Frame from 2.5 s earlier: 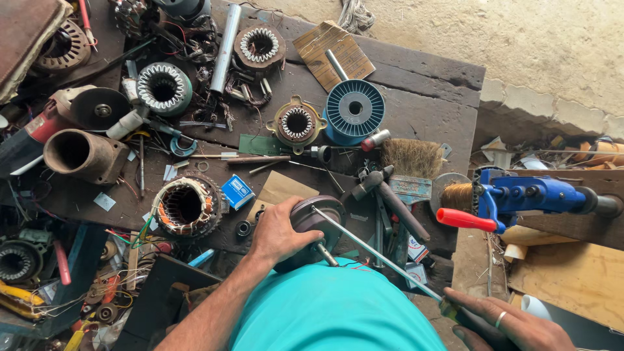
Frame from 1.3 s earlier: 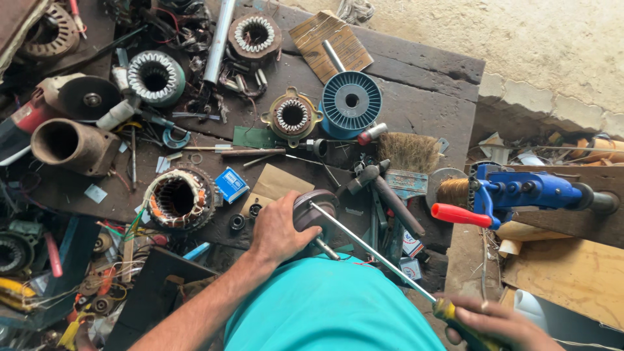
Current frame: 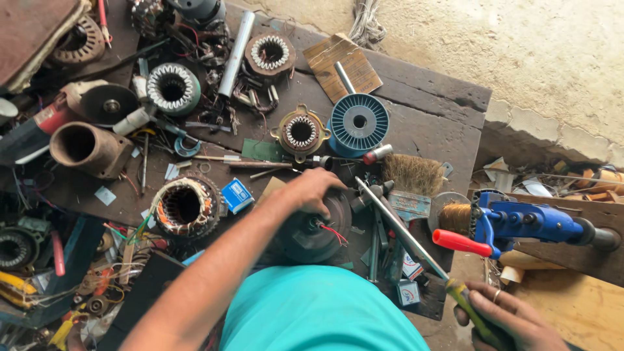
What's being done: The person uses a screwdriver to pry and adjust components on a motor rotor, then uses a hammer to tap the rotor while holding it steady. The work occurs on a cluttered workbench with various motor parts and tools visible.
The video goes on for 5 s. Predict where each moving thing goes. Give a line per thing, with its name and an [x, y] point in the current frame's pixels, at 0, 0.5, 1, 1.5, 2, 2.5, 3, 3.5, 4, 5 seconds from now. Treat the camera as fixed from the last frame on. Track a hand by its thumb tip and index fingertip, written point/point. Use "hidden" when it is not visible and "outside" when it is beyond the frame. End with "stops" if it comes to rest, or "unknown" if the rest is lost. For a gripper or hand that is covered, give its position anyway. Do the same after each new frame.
round dark motor rotor housing with shaft and red wires: [312, 226] [311, 219] [309, 230] [300, 213] stops
long screwdriver with yellow and black handle: [431, 262] [428, 266] [420, 282] [415, 283] [404, 274] [407, 274] [407, 273] [408, 270] [397, 288] [412, 267]
left hand: [324, 217]/[344, 187] [316, 208]/[303, 179] [315, 238]/[297, 206] [311, 221]/[295, 186] stops
right hand: [477, 293]/[461, 286] [464, 299]/[452, 286] [460, 331]/[455, 291] [449, 329]/[447, 287] [443, 324]/[442, 284] [441, 323]/[438, 281] [439, 322]/[436, 277] [455, 317]/[437, 280] [443, 310]/[418, 293] [461, 312]/[455, 282]

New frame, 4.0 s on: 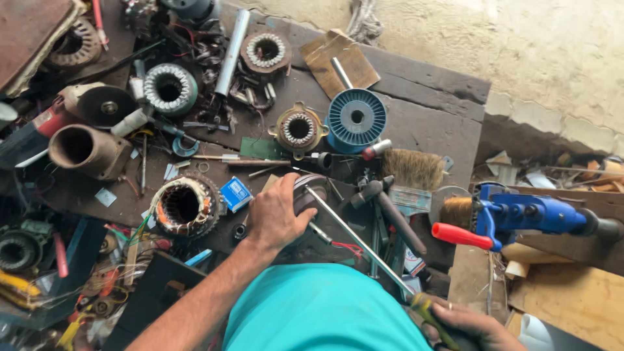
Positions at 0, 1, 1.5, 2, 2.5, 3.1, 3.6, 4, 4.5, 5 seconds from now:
round dark motor rotor housing with shaft and red wires: [301, 206] [301, 206] [300, 205] [300, 206] [297, 203] [310, 225] [306, 222] [310, 222] [311, 223] [318, 221]
long screwdriver with yellow and black handle: [399, 282] [413, 261] [398, 272] [404, 269] [394, 276] [404, 254] [399, 246] [396, 250] [362, 238] [362, 238]
left hand: [315, 210]/[299, 178] [313, 212]/[298, 178] [310, 213]/[295, 179] [310, 212]/[294, 177] [307, 211]/[291, 176] [307, 213]/[306, 186] [314, 229]/[315, 218] [321, 225]/[315, 216] [323, 253]/[306, 202] [316, 253]/[297, 187]
right hand: [446, 303]/[420, 287] [463, 305]/[457, 274] [441, 305]/[419, 295] [434, 303]/[428, 271] [436, 294]/[419, 304] [440, 297]/[429, 282] [429, 282]/[422, 265] [421, 290]/[418, 269] [389, 235]/[402, 221] [393, 221]/[403, 198]

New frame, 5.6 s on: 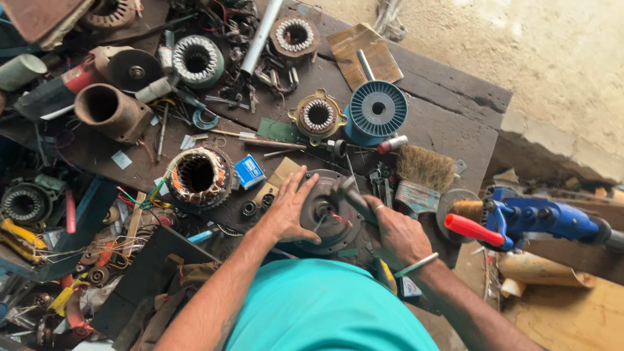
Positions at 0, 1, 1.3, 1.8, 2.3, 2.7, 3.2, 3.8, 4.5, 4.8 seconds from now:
long screwdriver with yellow and black handle: [381, 269] [381, 269] [381, 269] [381, 269] [381, 269] [381, 269] [407, 247] [423, 230] [416, 223] [408, 191]
claw hammer with dark handle: [362, 208] [359, 219] [375, 215] [403, 214] [397, 202] [388, 208] stops
left hand: [315, 245]/[315, 174] [317, 250]/[316, 178] [325, 229]/[328, 202] [327, 214]/[320, 204] [327, 220]/[334, 205] [322, 253]/[338, 180] stops
right hand: [366, 226]/[365, 195] [362, 234]/[363, 207] [372, 237]/[376, 213] [393, 229]/[403, 216] [386, 211]/[393, 204] [367, 264]/[387, 249] [419, 300]/[424, 267] [461, 289]/[461, 258] [464, 278]/[456, 251] [475, 237]/[436, 210]

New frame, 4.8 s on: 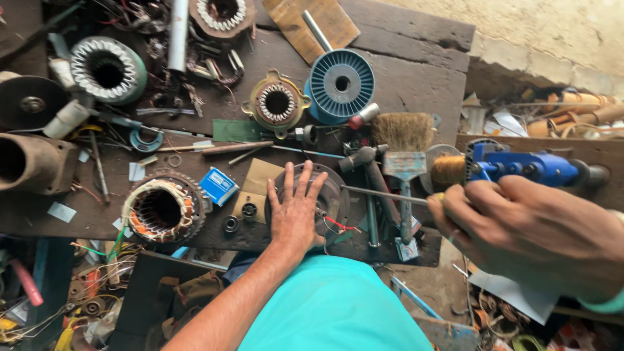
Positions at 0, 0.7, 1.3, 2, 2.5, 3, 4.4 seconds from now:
long screwdriver with yellow and black handle: [419, 201] [435, 191] [436, 197] [436, 199] [438, 207] [451, 205] [439, 222]
left hand: [322, 244]/[324, 171] [320, 222]/[334, 175] [319, 236]/[333, 180] [322, 235]/[332, 179] [323, 235]/[331, 179] [315, 250]/[333, 182] [333, 232]/[321, 165]
right hand: [487, 224]/[442, 199] [478, 188]/[478, 175] [481, 215]/[472, 183] [501, 227]/[458, 203] [504, 241]/[462, 206] [483, 199]/[480, 193] [483, 240]/[469, 212]

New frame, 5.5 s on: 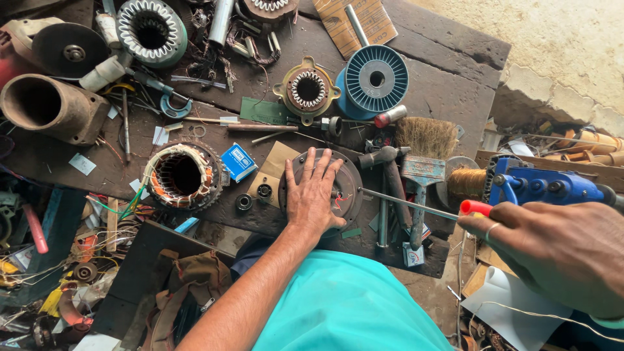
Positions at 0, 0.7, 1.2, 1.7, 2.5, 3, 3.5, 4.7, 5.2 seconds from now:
long screwdriver with yellow and black handle: [449, 215] [447, 226] [447, 236] [447, 255] [467, 247] [443, 257] [440, 255] [438, 256] [437, 264]
left hand: [342, 228]/[340, 161] [351, 216]/[344, 168] [349, 220]/[343, 170] [345, 219]/[342, 171] [336, 223]/[341, 156] [342, 220]/[345, 166] [342, 220]/[344, 166] [342, 190]/[346, 170] [343, 193]/[348, 171]
right hand: [508, 248]/[463, 216] [501, 240]/[477, 203] [511, 282]/[459, 243] [486, 291]/[470, 257] [500, 275]/[499, 245] [482, 293]/[474, 253] [478, 292]/[470, 252] [486, 311]/[480, 270] [488, 299]/[483, 261]

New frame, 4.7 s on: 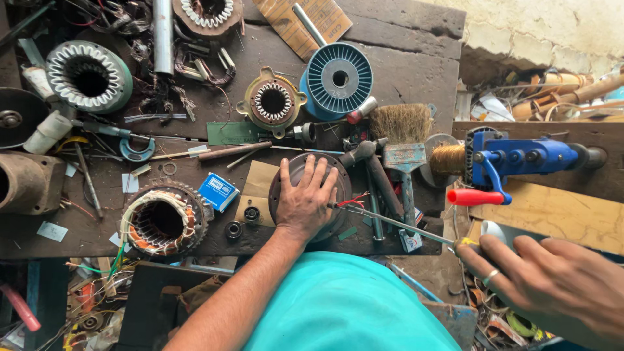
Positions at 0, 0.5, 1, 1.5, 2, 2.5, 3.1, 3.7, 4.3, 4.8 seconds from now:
long screwdriver with yellow and black handle: [441, 240] [441, 246] [436, 250] [440, 255] [447, 252] [440, 264] [448, 232] [451, 245] [456, 249] [451, 258]
left hand: [333, 190]/[333, 169] [335, 192]/[335, 169] [333, 193]/[333, 171] [331, 197]/[333, 173] [335, 198]/[337, 172] [331, 199]/[333, 172] [324, 210]/[335, 180] [320, 205]/[316, 193] [336, 205]/[320, 194] [327, 228]/[336, 169]
right hand: [497, 287]/[484, 246] [497, 275]/[485, 235] [506, 284]/[463, 258] [492, 251]/[487, 258] [513, 286]/[466, 263] [468, 292]/[448, 259] [476, 237]/[469, 223] [491, 265]/[483, 248] [492, 274]/[485, 255] [486, 291]/[475, 257]

